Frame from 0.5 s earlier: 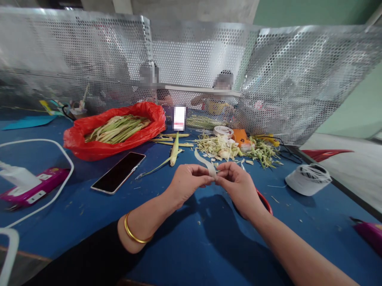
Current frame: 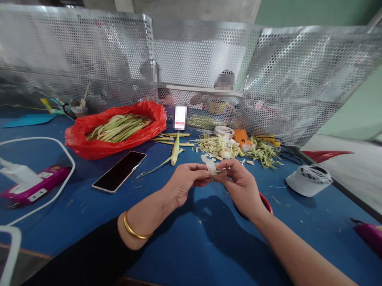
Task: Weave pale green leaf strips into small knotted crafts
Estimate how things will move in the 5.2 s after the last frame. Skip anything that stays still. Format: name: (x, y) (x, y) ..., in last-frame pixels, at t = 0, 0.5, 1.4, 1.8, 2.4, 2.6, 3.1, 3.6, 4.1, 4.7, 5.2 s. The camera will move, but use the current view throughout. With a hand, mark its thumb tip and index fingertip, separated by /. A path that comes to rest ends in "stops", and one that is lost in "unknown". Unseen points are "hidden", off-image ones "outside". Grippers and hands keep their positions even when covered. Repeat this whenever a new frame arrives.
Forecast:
right hand: (215, 175)/(219, 170) (219, 174)/(216, 178) (215, 173)/(219, 174) (217, 173)/(221, 170) (217, 175)/(215, 178) (217, 173)/(216, 178) (217, 172)/(221, 169) (217, 174)/(217, 172) (217, 175)/(214, 179) (215, 174)/(216, 175) (216, 173)/(219, 170)

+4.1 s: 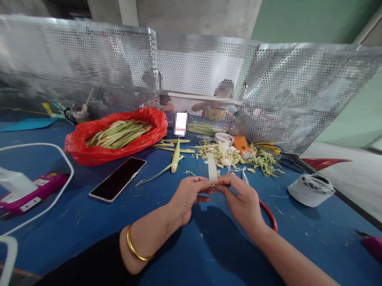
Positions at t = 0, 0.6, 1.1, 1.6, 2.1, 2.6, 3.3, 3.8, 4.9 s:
pale green leaf strip: (213, 176) (214, 176) (214, 176) (214, 174) (216, 176) (214, 175) (216, 177) (214, 177) (220, 182)
right hand: (219, 184)/(216, 188) (217, 183)/(219, 184) (219, 182)/(222, 179) (219, 183)/(218, 187) (219, 183)/(224, 178) (219, 184)/(218, 185) (219, 182)/(223, 179) stops

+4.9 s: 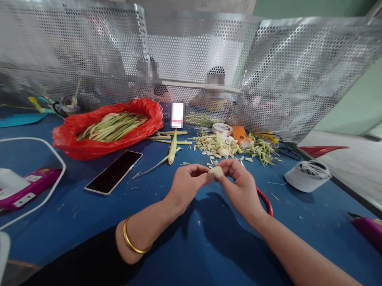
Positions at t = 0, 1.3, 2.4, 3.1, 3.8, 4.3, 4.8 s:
pale green leaf strip: (216, 172) (212, 168) (211, 167) (212, 167) (208, 170) (213, 169) (211, 168)
right hand: (215, 173)/(218, 168) (216, 173)/(217, 165) (214, 174)/(216, 175) (213, 172)/(215, 165) (214, 174)/(211, 176) (216, 173)/(216, 177) (215, 173)/(215, 175)

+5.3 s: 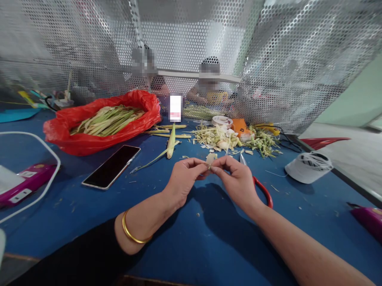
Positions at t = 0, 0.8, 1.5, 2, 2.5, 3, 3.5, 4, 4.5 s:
right hand: (213, 166)/(213, 169) (215, 164)/(218, 158) (213, 165)/(216, 161) stops

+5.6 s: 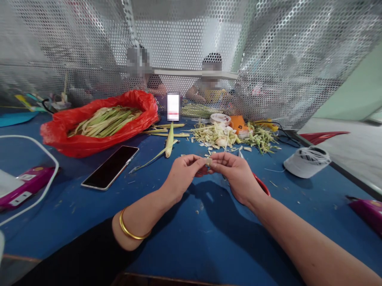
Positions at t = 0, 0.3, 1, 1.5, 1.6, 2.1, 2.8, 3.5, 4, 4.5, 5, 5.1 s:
pale green leaf strip: (208, 161) (209, 161) (207, 163) (207, 163) (207, 164) (208, 164) (207, 162) (203, 159) (206, 142) stops
red and yellow scissors: (253, 176) (253, 176) (253, 176) (253, 176) (253, 176) (253, 176) (253, 176) (248, 176) (249, 167) (241, 154) (233, 161) (233, 161)
left hand: (208, 159)/(208, 166) (213, 163)/(209, 167) (207, 165)/(207, 167) (208, 166)/(209, 168) (208, 167)/(210, 168) (208, 164)/(208, 166) (207, 163)/(206, 164) (203, 160)/(201, 160) (206, 140)/(203, 140) (207, 139)/(205, 139) (213, 143)/(211, 144) (213, 144)/(212, 145)
right hand: (208, 163)/(212, 160) (209, 163)/(213, 160) (206, 168)/(208, 164) (209, 165)/(208, 167) (209, 165)/(208, 167) (212, 166)/(210, 164) (208, 167)/(209, 168) (246, 173)/(248, 170) (254, 174)/(250, 168) (234, 166)/(233, 152) (228, 172)/(227, 159) (228, 171)/(226, 159)

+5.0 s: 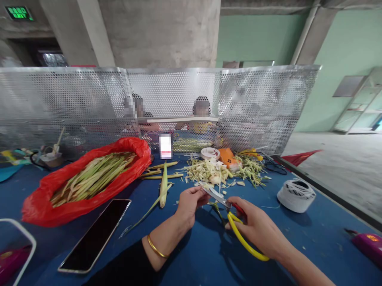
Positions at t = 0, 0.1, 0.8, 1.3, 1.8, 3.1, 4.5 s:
pale green leaf strip: (202, 187) (202, 187) (205, 187) (215, 192) (217, 233) (289, 200) (257, 177)
red and yellow scissors: (232, 211) (231, 211) (242, 204) (244, 219) (260, 224) outside outside
left hand: (209, 189)/(208, 189) (209, 190)/(208, 191) (206, 187)/(204, 188) (215, 188)/(211, 190) (220, 228)/(216, 232) (297, 199)/(293, 199) (260, 181)/(257, 183)
right hand: (229, 222)/(225, 205) (229, 220)/(225, 205) (237, 208)/(237, 198) (249, 224)/(248, 221) (220, 236)/(217, 235) outside/(381, 256) outside

